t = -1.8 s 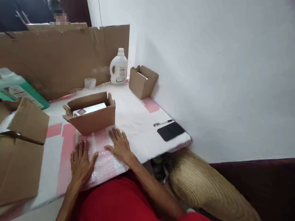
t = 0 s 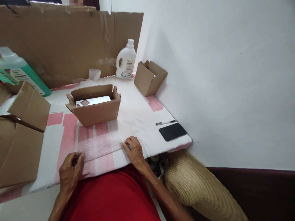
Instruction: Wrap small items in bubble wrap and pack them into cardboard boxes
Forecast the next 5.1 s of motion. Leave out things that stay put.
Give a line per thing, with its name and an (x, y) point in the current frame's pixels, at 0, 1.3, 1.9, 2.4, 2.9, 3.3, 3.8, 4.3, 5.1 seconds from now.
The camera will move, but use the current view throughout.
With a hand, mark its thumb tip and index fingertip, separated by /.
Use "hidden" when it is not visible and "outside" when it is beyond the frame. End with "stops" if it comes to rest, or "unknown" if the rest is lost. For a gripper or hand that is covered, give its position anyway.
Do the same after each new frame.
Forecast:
small bubble wrap sheet: (100, 146) (101, 146) (104, 144) (113, 148) (114, 144) (115, 144) (117, 141) (120, 138) (116, 138)
left hand: (83, 155)/(81, 156) (102, 162)/(97, 146) (94, 156)/(98, 155) (107, 166)/(108, 156) (108, 150)/(105, 141) (109, 159)/(113, 152) (110, 147)/(111, 142) (116, 145)/(120, 135) (111, 144)/(116, 136)
right hand: (123, 142)/(124, 147) (109, 154)/(114, 136) (107, 156)/(109, 138) (120, 159)/(117, 159) (124, 154)/(123, 158) (119, 158)/(120, 148) (125, 148)/(124, 148) (123, 135)/(123, 136) (117, 146)/(117, 132)

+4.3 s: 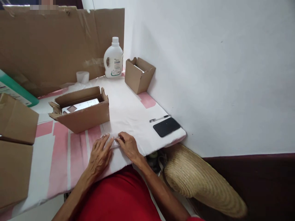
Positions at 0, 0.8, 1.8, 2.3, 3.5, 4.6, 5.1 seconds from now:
small bubble wrap sheet: (113, 142) (110, 142) (81, 105) (81, 104) (105, 102) (31, 108) (25, 106)
open cardboard box with white carton: (82, 110) (82, 110) (82, 110) (82, 110) (104, 112) (34, 120) (33, 119)
left hand: (110, 149)/(113, 138) (104, 149)/(110, 139) (80, 109)/(86, 107) (80, 109)/(82, 102) (90, 132)/(78, 122) unknown
right hand: (117, 138)/(117, 139) (111, 150)/(109, 136) (83, 111)/(82, 108) (85, 110)/(79, 102) (121, 106)/(118, 102) (39, 88)/(31, 100) (88, 81)/(93, 75)

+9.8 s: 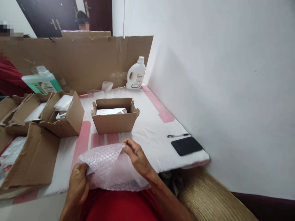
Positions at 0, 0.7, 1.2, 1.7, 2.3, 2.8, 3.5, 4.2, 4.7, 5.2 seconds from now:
large bubble wrap sheet: (111, 167) (115, 159) (113, 154) (109, 158) (112, 159) (114, 158) (115, 162) (112, 156) (110, 155) (109, 154)
left hand: (94, 160)/(92, 162) (96, 163)/(95, 157) (104, 155)/(104, 141) (97, 152)/(87, 142) (102, 148)/(99, 138) (95, 183)/(90, 158) (82, 172)/(83, 170) (85, 165)/(74, 155) (110, 166)/(106, 151) (89, 172)/(90, 159)
right hand: (121, 145)/(121, 151) (109, 135)/(108, 136) (92, 162)/(98, 141) (124, 147)/(131, 133) (125, 147)/(129, 134) (137, 173)/(139, 146) (147, 160)/(144, 160) (145, 152)/(147, 150) (118, 167)/(123, 147) (129, 158)/(135, 141)

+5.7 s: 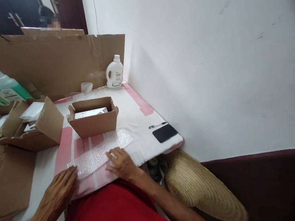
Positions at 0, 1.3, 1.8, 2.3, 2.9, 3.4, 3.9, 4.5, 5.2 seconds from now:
large bubble wrap sheet: (99, 155) (120, 147) (120, 150) (117, 145) (128, 150) (127, 152) (125, 152) (96, 101) (91, 110)
left hand: (73, 181)/(79, 175) (117, 167)/(121, 153) (116, 171)/(119, 157) (107, 155)/(114, 154) (121, 149)/(128, 145) (126, 165)/(128, 150) (119, 160)/(126, 147) (88, 107)/(93, 98) (91, 112)/(91, 119)
right hand: (103, 170)/(105, 153) (126, 142)/(126, 142) (115, 157)/(116, 140) (122, 145)/(124, 132) (129, 155)/(130, 158) (126, 153)/(129, 143) (123, 160)/(125, 144) (104, 103)/(100, 103) (97, 111)/(98, 114)

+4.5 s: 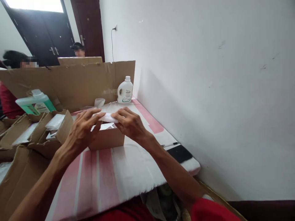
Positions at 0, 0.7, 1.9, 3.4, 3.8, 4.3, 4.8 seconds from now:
open cardboard box with white carton: (106, 135) (106, 135) (125, 132) (43, 183) (45, 178) (51, 173) (51, 173)
large bubble wrap sheet: (108, 118) (102, 124) (123, 125) (38, 177) (40, 172) (33, 175) (52, 118)
folded bubble wrap piece: hidden hidden outside outside outside (5, 179) (9, 172)
left hand: (101, 122)/(106, 115) (103, 126)/(101, 132) (103, 143)/(100, 134) (69, 211)/outside (65, 208)/(29, 219) outside/(4, 168) outside
right hand: (115, 120)/(111, 119) (108, 126)/(108, 129) (142, 135)/(136, 129) (62, 146)/(54, 150) (62, 154)/(63, 159) (34, 188)/(30, 169) (52, 127)/(53, 120)

